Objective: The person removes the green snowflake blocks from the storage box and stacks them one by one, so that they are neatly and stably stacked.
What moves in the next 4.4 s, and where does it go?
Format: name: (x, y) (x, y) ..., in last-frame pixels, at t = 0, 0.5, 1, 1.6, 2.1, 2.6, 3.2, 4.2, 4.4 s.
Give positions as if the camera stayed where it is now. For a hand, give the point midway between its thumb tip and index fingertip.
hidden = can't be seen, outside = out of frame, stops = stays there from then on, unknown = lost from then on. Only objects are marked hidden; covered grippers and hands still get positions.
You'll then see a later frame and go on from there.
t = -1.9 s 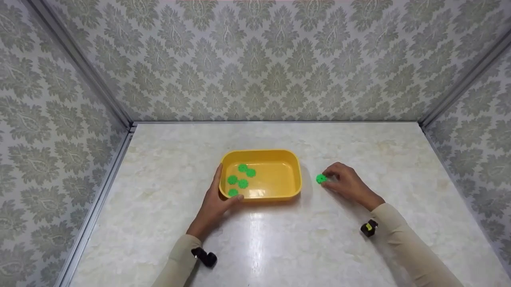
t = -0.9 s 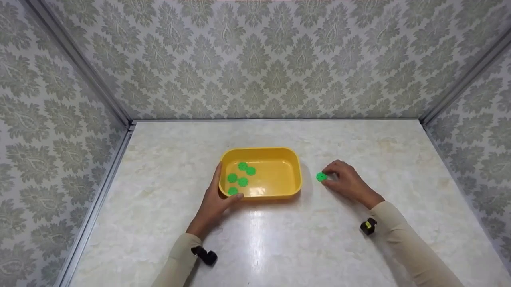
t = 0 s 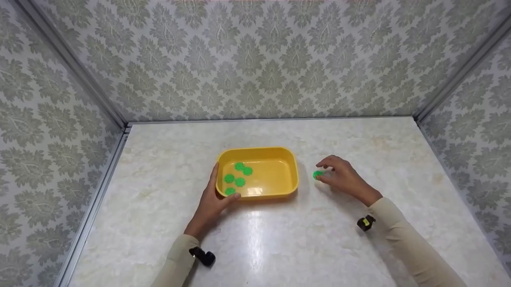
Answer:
right hand: (310, 171) (298, 167) (280, 166) (262, 168) (255, 167) (250, 169) (248, 174) stops

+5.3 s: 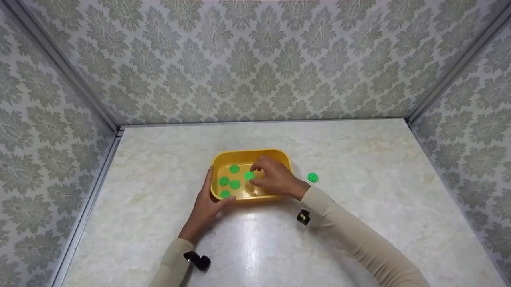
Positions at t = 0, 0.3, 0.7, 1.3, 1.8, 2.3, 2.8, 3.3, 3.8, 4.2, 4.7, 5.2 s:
green snowflake block: (249, 175) (251, 176) (263, 175) (272, 173) (282, 171) (289, 170) (299, 169) (310, 171) (313, 175) stops
right hand: (246, 176) (248, 177) (259, 175) (269, 174) (277, 173) (285, 171) (295, 171) (304, 172) (308, 175) stops

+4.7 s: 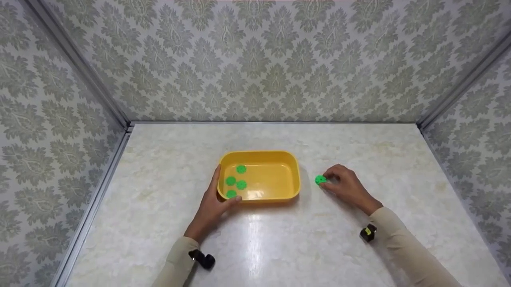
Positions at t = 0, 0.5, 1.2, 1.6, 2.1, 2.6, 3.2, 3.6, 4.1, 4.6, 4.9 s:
right hand: (316, 180) (315, 180) (315, 179) (315, 174) (306, 171) (287, 171) (266, 175) (259, 176) (253, 178) (247, 179) (244, 181)

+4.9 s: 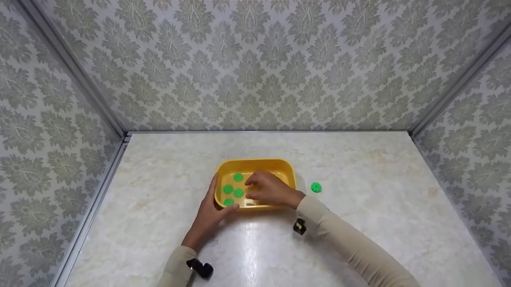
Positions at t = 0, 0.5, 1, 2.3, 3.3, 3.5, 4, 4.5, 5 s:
green snowflake block: (239, 193) (239, 193) (239, 193) (240, 187) (255, 187) (260, 188) (268, 187) (275, 185) (285, 181)
right hand: (241, 189) (237, 193) (236, 193) (237, 187) (252, 188) (255, 188) (263, 187) (271, 186) (280, 182)

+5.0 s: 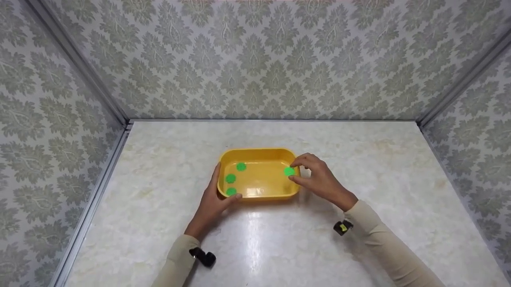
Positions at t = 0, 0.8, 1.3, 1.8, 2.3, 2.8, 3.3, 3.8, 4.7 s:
green snowflake block: (289, 171) (308, 168) (317, 169) (320, 173) stops
right hand: (284, 172) (302, 169) (312, 169) (314, 172) stops

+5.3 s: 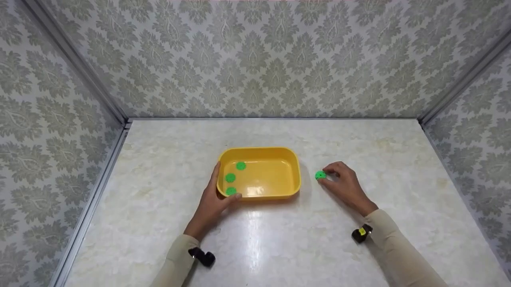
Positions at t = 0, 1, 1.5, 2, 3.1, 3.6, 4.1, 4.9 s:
right hand: (315, 174) (296, 157) (283, 155) (271, 155) (254, 167) (249, 169) (246, 167) (241, 166)

